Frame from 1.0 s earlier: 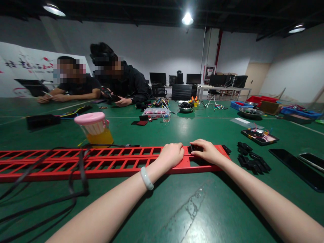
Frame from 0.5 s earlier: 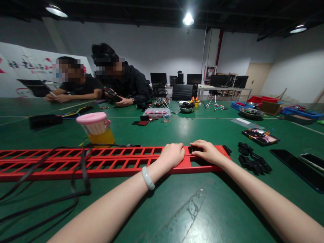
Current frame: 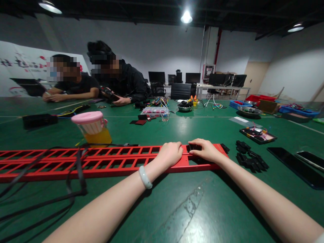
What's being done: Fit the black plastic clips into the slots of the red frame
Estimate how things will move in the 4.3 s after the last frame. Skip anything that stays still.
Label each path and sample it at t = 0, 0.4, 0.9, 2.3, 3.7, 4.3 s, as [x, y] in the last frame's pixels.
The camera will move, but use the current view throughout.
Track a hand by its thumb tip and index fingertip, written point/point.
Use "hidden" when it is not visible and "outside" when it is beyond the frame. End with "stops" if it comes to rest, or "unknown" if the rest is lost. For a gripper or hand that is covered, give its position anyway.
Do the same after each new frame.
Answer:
black plastic clip: [225, 148] [225, 148] [225, 148] [225, 148] [226, 143] [202, 143]
right hand: [191, 152]/[188, 144] [192, 152]/[189, 143] [192, 153]/[189, 145] [191, 151]/[188, 147] [228, 146]/[224, 140] [202, 146]/[200, 139]

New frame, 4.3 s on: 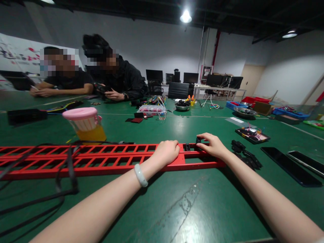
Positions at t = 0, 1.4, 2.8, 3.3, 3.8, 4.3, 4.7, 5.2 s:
black plastic clip: [198, 142] [191, 146] stops
black plastic clip: hidden hidden hidden hidden [235, 143] [234, 144] [228, 136] [221, 142]
right hand: [198, 145]/[196, 138] [192, 151]/[188, 143] [193, 150]/[189, 147] [203, 144]/[195, 138] [244, 147]/[228, 141] [241, 147]/[230, 142] [227, 139]/[222, 133] [221, 144]/[216, 139]

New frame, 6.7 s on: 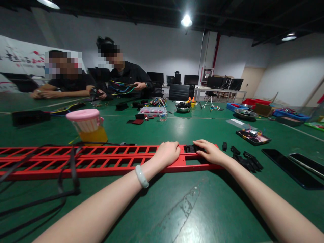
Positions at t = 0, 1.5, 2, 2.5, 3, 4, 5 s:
black plastic clip: [235, 151] [235, 151] [235, 151] hidden hidden [206, 147] [200, 146]
right hand: [198, 152]/[191, 143] [197, 150]/[191, 146] [204, 147]/[196, 141] [234, 150]/[232, 149] [235, 145]/[235, 142] [203, 144]/[201, 139] [200, 151]/[198, 141]

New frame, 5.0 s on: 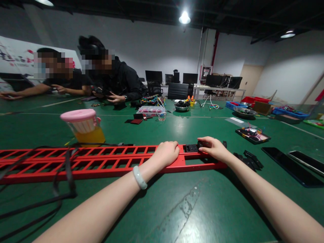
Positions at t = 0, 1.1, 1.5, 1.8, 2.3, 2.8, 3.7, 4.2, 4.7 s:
right hand: [200, 149]/[197, 140] [199, 151]/[196, 142] [200, 151]/[196, 143] [199, 152]/[196, 144] [200, 151]/[196, 144] [200, 152]/[196, 144] [200, 152]/[195, 145] [204, 149]/[199, 134] [223, 144]/[220, 137]

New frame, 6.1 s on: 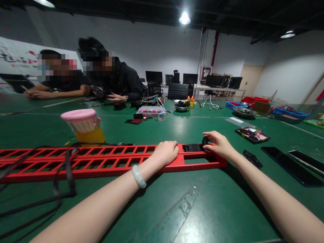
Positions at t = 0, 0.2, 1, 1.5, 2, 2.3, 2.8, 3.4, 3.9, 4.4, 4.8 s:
black plastic clip: [205, 142] [203, 144] [202, 145] stops
right hand: [205, 147]/[202, 135] [204, 149]/[201, 136] [203, 151]/[198, 138] [203, 151]/[198, 140] [202, 151]/[198, 140] [202, 151]/[198, 140] [202, 152]/[197, 142] [202, 152]/[196, 145] stops

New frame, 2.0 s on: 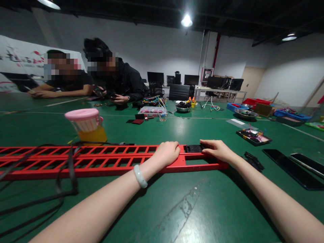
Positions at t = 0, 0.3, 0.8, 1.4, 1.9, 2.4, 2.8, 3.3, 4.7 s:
right hand: [204, 151]/[199, 141] [203, 151]/[199, 141] [203, 152]/[199, 143] [203, 152]/[198, 145] [203, 152]/[197, 146] [203, 152]/[197, 147] [204, 151]/[198, 145] [231, 148]/[222, 141] [248, 169]/[236, 157]

